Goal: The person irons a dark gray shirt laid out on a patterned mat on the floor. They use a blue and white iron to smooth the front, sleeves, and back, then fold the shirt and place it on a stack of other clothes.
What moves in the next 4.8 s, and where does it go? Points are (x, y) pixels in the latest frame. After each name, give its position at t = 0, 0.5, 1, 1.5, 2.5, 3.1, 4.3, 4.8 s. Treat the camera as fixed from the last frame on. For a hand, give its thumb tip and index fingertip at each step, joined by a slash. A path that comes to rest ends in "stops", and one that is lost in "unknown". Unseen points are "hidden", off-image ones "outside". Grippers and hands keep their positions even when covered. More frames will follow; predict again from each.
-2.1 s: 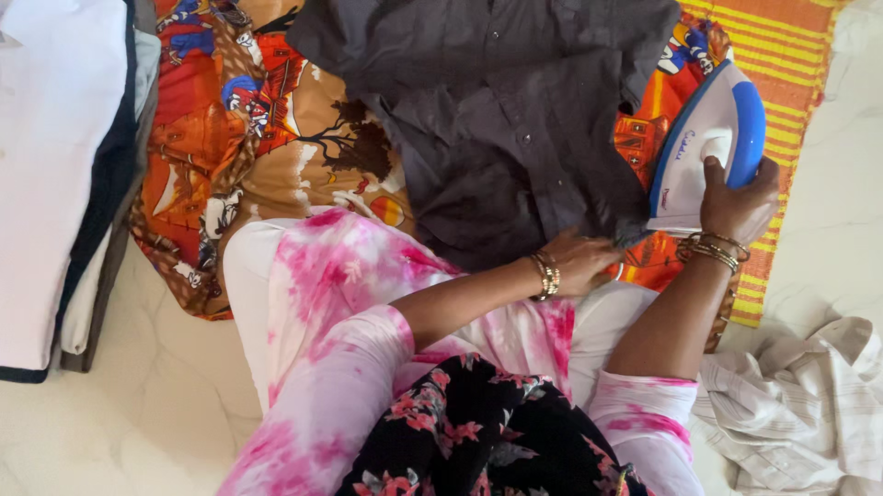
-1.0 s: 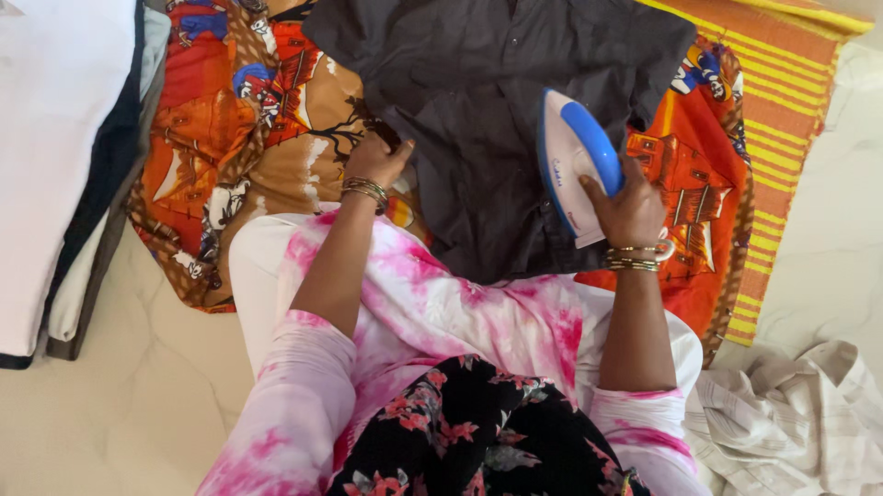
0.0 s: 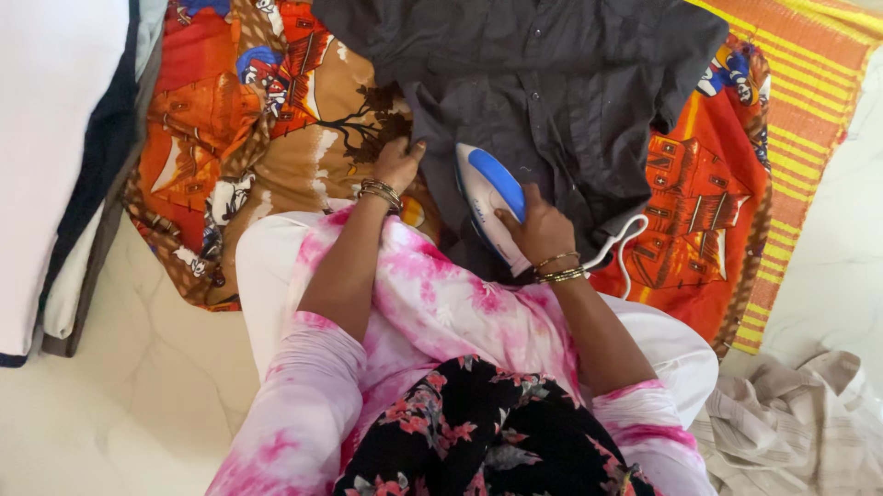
blue and white iron: (493, 201) (516, 192) (521, 209) (533, 190) (509, 201) (548, 197) (697, 208) (704, 203)
left hand: (424, 142)/(414, 149) (427, 163)/(418, 170) (424, 158)/(415, 170) (423, 154)/(414, 168) (422, 156)/(414, 170) (422, 153)/(409, 163) (436, 160)/(419, 168) (435, 153)/(430, 161)
right hand: (499, 212)/(525, 188) (495, 201)/(520, 181) (491, 219)/(511, 198) (510, 195)/(535, 176) (497, 212)/(517, 195) (524, 205)/(549, 192) (676, 208)/(713, 216) (687, 192)/(729, 189)

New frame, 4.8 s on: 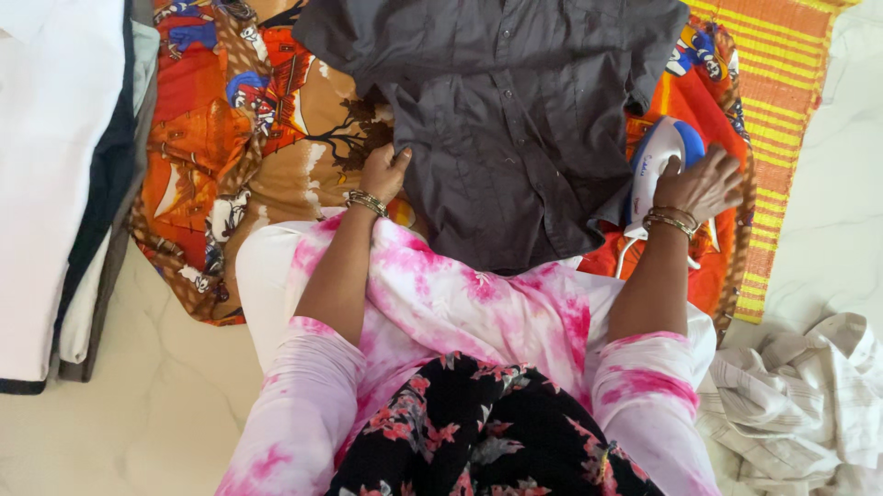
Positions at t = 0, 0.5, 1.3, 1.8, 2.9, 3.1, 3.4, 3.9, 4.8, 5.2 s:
dark gray shirt: (502, 102) (500, 105) (506, 103) (504, 80) (496, 100) (496, 80) (517, 24) (515, 56) (493, 56) (488, 67)
blue and white iron: (666, 168) (678, 174) (678, 174) (678, 174) (678, 174) (678, 174) (678, 174) (670, 146) (501, 140) (562, 112)
left hand: (409, 151)/(407, 160) (409, 148)/(403, 160) (428, 133)/(429, 134) (430, 137)/(434, 138) (392, 150)/(387, 172) (380, 128)/(380, 151) outside (492, 162)/(488, 159) (482, 205)/(478, 201) (474, 216)/(474, 211)
right hand: (669, 160)/(711, 152) (530, 194)/(567, 170) (430, 211)/(454, 152) (625, 157)/(619, 139) (511, 188)/(504, 160) (536, 175)/(528, 148) (646, 40)/outside (660, 147)/(692, 123) (518, 144)/(543, 121) (575, 118)/(611, 103)

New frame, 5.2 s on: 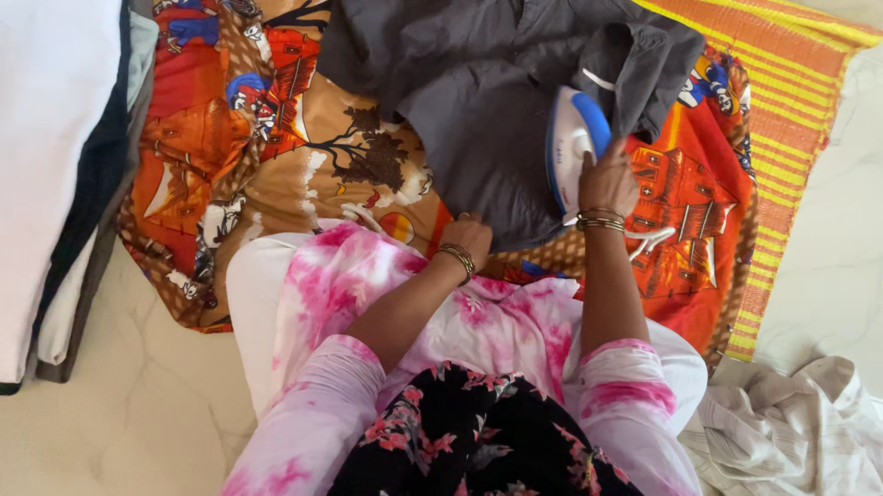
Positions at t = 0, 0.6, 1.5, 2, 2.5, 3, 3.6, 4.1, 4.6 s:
dark gray shirt: (504, 96) (509, 95) (522, 96) (524, 94) (520, 96) (508, 106) (508, 96) stops
blue and white iron: (577, 149) (524, 154) (468, 155) (467, 184) (505, 167) (532, 196) (538, 204) stops
left hand: (478, 241)/(479, 236) (486, 258)/(486, 260) (485, 279)/(485, 247) (484, 289)/(482, 266) (489, 282)/(488, 266) (495, 246)/(496, 235) (490, 248)/(494, 237) stops
right hand: (586, 154)/(623, 142) (533, 158)/(568, 147) (475, 158)/(501, 128) (482, 189)/(503, 168) (523, 172)/(546, 156) (555, 195)/(573, 181) (573, 177)/(586, 184) (560, 175)/(566, 169) (595, 159)/(608, 157)

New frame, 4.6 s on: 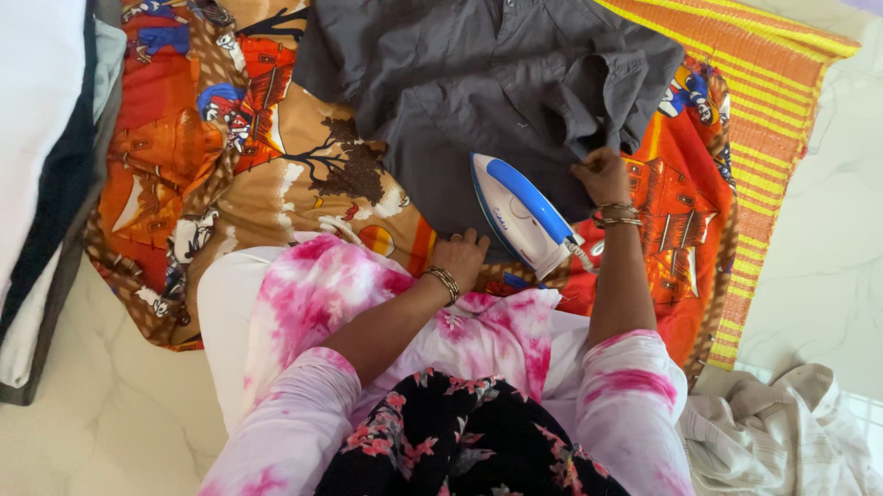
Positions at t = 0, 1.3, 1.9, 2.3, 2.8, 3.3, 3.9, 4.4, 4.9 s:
dark gray shirt: (486, 105) (484, 101) (475, 97) (466, 101) (469, 93) (460, 87) (472, 85) (474, 94) (476, 105)
blue and white iron: (521, 212) (514, 208) (499, 119) (491, 181) (481, 171) (394, 210) (363, 194) (398, 200) (477, 227)
left hand: (473, 261)/(478, 248) (480, 256)/(481, 254) (483, 263)/(482, 265) (446, 205)/(433, 203) (392, 151)/(373, 140) (383, 144)/(375, 112) (355, 146)/(356, 117) (355, 146)/(356, 118) (378, 161)/(365, 129)
right hand: (575, 169)/(587, 167) (525, 187)/(548, 176) (501, 100)/(534, 90) (500, 168)/(532, 156) (500, 154)/(535, 144) (440, 202)/(462, 178) (423, 182)/(446, 161) (467, 182)/(494, 163) (523, 206)/(554, 194)

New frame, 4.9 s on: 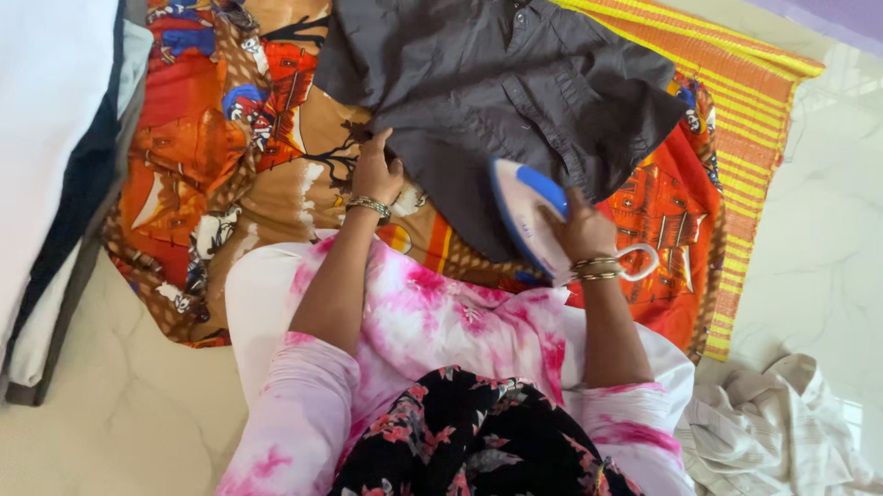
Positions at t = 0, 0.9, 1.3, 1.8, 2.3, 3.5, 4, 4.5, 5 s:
dark gray shirt: (497, 110) (527, 118) (528, 99) (586, 176) (585, 183) (583, 329) (625, 122) outside (527, 78)
blue and white iron: (533, 215) (736, 267) (721, 261) stops
left hand: (398, 161)/(387, 129) (510, 254)/(515, 240) (539, 214)/(540, 206) (618, 462)/(634, 461) (593, 412)/(602, 400) (469, 320)/(498, 297) (456, 51)/(461, 30) outside (390, 125)/(383, 83)
right hand: (540, 208)/(568, 198) (706, 246)/(733, 259) (637, 183)/(652, 189) (644, 174)/(628, 187) (666, 172)/(671, 166) (807, 306)/(830, 293) outside (833, 103)/(845, 87) (634, 208)/(645, 197)

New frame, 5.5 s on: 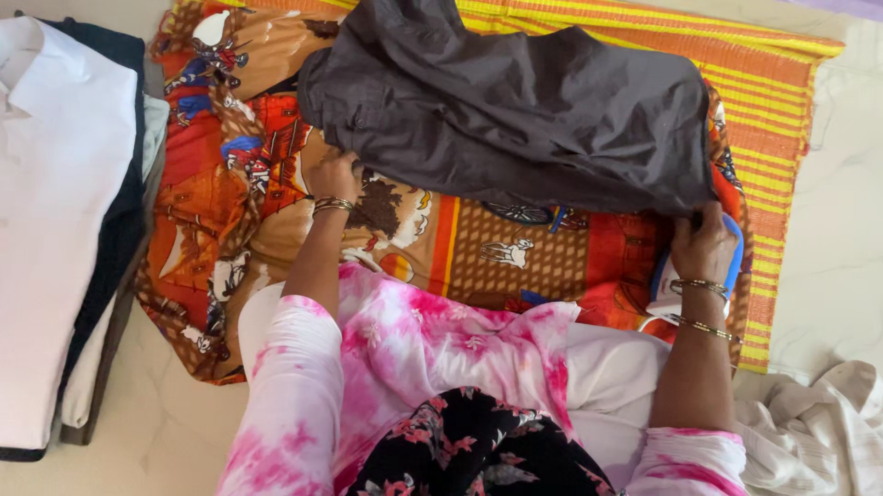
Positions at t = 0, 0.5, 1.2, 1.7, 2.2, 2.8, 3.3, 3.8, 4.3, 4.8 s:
dark gray shirt: (510, 117) (493, 140) (493, 140) (507, 97) (473, 43) (462, 135) (461, 149) (453, 159) (434, 146) (410, 140)
blue and white iron: (706, 269) (706, 269) (706, 269) (706, 269) (706, 269) (706, 269) (706, 269) (679, 260) (400, 267) (225, 265)
left hand: (360, 166)/(353, 149) (270, 223)/(271, 210) (411, 239)/(418, 215) (326, 95)/(301, 89) unknown
right hand: (680, 219)/(691, 218) (625, 257)/(630, 247) (661, 237)/(661, 227) (749, 101)/(753, 97) (769, 123)/(767, 115) (628, 234)/(622, 225) (645, 235)/(648, 235) (729, 230)/(762, 235) (561, 215)/(587, 196) (433, 207)/(447, 180)

